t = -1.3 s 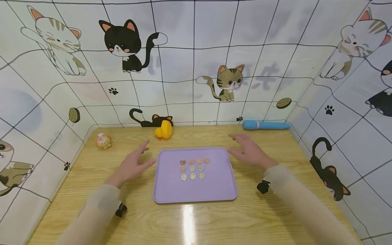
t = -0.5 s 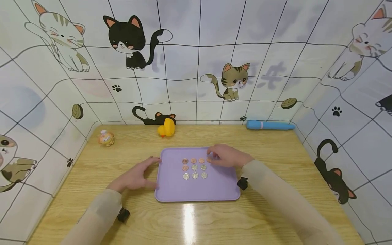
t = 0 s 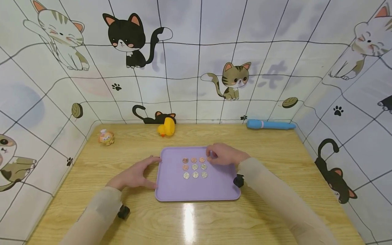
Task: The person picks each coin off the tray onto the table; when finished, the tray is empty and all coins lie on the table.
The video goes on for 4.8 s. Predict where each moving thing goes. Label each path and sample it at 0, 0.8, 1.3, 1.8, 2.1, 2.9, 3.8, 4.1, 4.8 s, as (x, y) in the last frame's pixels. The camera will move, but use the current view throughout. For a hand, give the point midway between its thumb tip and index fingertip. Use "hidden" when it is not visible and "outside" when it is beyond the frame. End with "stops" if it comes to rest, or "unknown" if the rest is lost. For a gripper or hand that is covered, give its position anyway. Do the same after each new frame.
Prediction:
copper coin: (209, 159) (209, 158) (210, 158) (210, 158) (211, 158) (240, 151) (239, 155) stops
right hand: (211, 159) (212, 159) (213, 159) (212, 159) (213, 158) (241, 152) stops

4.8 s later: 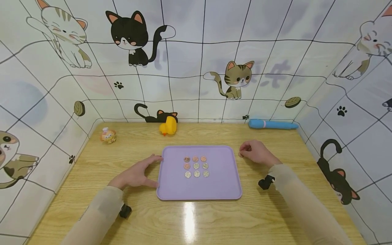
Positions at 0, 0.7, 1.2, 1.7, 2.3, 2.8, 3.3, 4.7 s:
right hand: (242, 152) (216, 154) (207, 157) (204, 158) (204, 159) (205, 158) (206, 159) (209, 158)

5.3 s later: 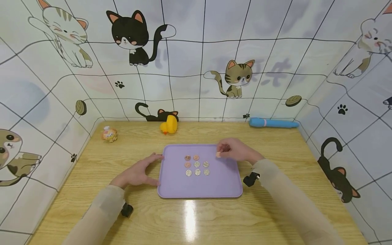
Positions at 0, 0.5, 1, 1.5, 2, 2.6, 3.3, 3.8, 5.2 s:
copper coin: (219, 154) (230, 153) (239, 151) (248, 153) (248, 153) (248, 153) (249, 154) hidden (248, 154)
right hand: (220, 155) (231, 152) (242, 152) (251, 153) (251, 153) (250, 153) (250, 153) (242, 149) (198, 157)

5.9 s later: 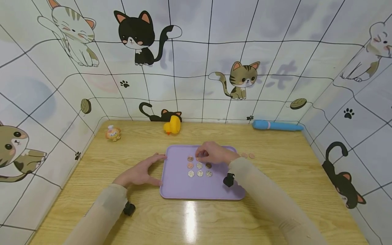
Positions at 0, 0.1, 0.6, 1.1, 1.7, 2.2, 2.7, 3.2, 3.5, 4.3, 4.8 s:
copper coin: (198, 159) (198, 159) (199, 158) (199, 157) (200, 157) (201, 157) (204, 157) (218, 154) (230, 151) (254, 152) (259, 155)
right hand: (200, 159) (200, 159) (201, 159) (201, 159) (202, 158) (202, 158) (207, 158) (220, 154) (232, 151) (257, 151) (261, 153)

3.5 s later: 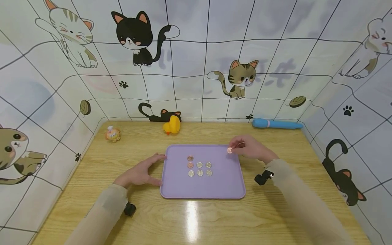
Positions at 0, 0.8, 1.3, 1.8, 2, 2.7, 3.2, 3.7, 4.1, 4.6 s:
copper coin: (230, 150) (254, 151) (259, 153) stops
right hand: (232, 150) (256, 150) (261, 152) (260, 154) (260, 153) (260, 154) (260, 152) (233, 150) (211, 156) (195, 159)

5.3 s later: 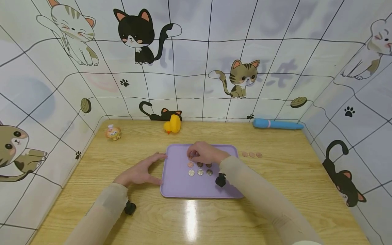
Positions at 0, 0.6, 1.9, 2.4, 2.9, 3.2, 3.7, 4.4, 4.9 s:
dark copper coin: (190, 158) (191, 156) (193, 156) (197, 156) (206, 155) (215, 153) (238, 149) (261, 152) (266, 155)
right hand: (192, 159) (193, 159) (194, 158) (199, 157) (207, 155) (216, 153) (241, 150) (263, 152) (269, 154)

